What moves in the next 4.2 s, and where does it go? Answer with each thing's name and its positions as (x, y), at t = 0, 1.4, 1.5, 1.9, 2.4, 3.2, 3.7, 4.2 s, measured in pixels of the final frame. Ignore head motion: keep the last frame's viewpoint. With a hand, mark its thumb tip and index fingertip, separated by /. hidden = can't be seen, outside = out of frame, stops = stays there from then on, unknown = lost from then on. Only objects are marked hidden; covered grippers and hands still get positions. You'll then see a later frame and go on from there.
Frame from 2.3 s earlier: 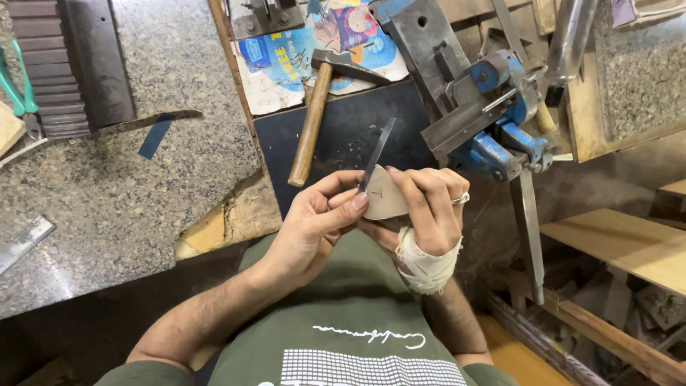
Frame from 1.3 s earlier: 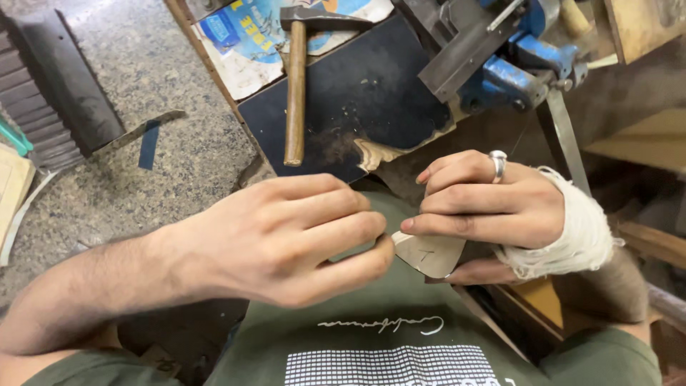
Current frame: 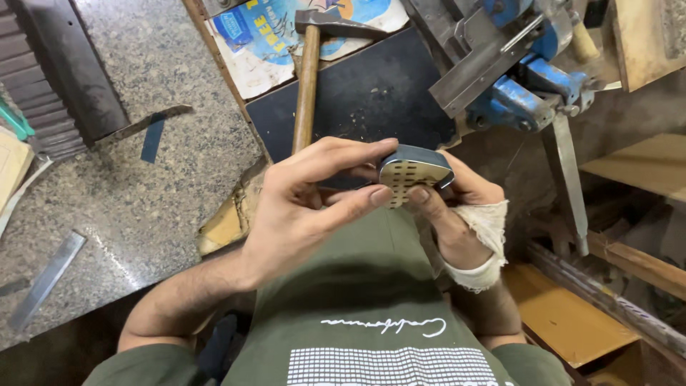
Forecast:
small triangular wooden template: (413, 182) (61, 150) (72, 148) (91, 130) (93, 134) outside (78, 272) (303, 248)
bent blue steel strip: (407, 155) (74, 138) (82, 136) (95, 121) (96, 124) outside (88, 273) (278, 219)
wooden-handled hammer: (308, 70) (313, 59) (289, 93) (175, 157) (92, 128) (355, 130) (360, 147) (360, 147)
left hand: (374, 199)/(385, 147) (106, 159)/(58, 136) (103, 150)/(62, 125) (119, 140)/(81, 114) (116, 143)/(80, 114) outside (115, 300)/(40, 244) (226, 285)/(180, 276)
right hand: (408, 190)/(406, 168) (310, 80)/(316, 66) (292, 118)/(296, 87) (194, 182)/(179, 157) (133, 159)/(88, 115) (353, 150)/(359, 109) (263, 239)/(279, 180) (287, 285)/(327, 225)

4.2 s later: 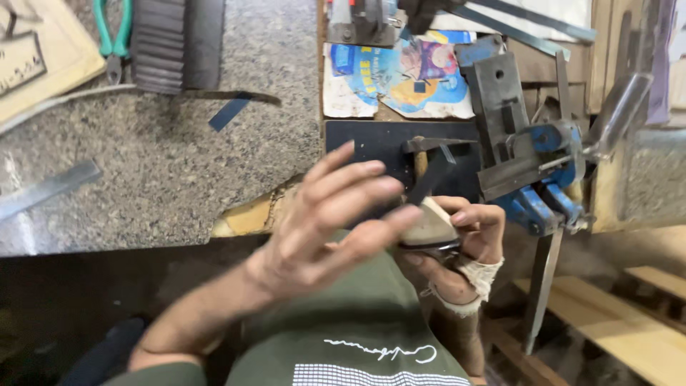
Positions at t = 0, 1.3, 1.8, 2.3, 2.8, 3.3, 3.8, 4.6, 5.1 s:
small triangular wooden template: (431, 226) (453, 232) (476, 271) (495, 274) (418, 226) (166, 100) (188, 83) (198, 69) (175, 81)
bent blue steel strip: (416, 199) (435, 213) (457, 251) (473, 260) (436, 222) (182, 97) (202, 79) (210, 62) (189, 75)
wooden-handled hammer: (421, 172) (421, 172) (421, 172) (421, 172) (421, 172) (427, 169) (292, 107) (256, 87) (385, 158)
left hand: (398, 230)/(412, 206) (429, 241)/(421, 215) (445, 249)/(472, 235) (462, 260)/(482, 248) (400, 253)/(441, 233) (203, 112)/(174, 73) (216, 106)/(198, 66) (218, 94)/(202, 56) (212, 105)/(183, 62)
right hand: (406, 252)/(456, 214) (420, 247)/(467, 210) (455, 296)/(483, 242) (479, 302)/(499, 247) (427, 269)/(432, 180) (418, 172)/(427, 157) (302, 139)/(293, 81) (245, 107)/(226, 86) (371, 160)/(383, 127)

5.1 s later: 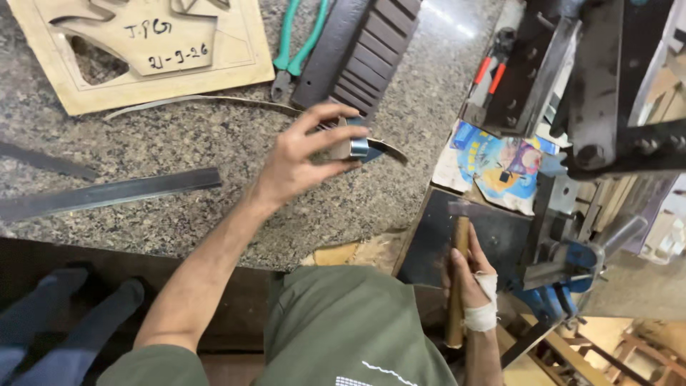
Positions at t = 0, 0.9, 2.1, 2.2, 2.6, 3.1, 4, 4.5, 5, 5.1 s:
small triangular wooden template: (342, 139) (542, 363) outside outside outside (558, 373) (429, 262) (465, 307) (460, 321) (455, 319)
bent blue steel strip: (359, 142) (509, 332) outside outside outside (494, 345) (409, 262) (419, 289) (411, 305) (408, 305)
wooden-handled hammer: (459, 252) (475, 273) stops
left hand: (361, 171)/(368, 135) (509, 358)/(530, 315) outside outside outside (482, 349)/(502, 354) (406, 258)/(425, 265) (401, 279)/(422, 283) (383, 293)/(408, 299) (381, 292)/(405, 298)
right hand: (453, 255)/(469, 226) (497, 352)/(522, 329) outside outside outside (509, 369)/(508, 311) (419, 266)/(412, 249) (427, 311)/(439, 280) (426, 328)/(425, 298) (423, 324)/(421, 297)

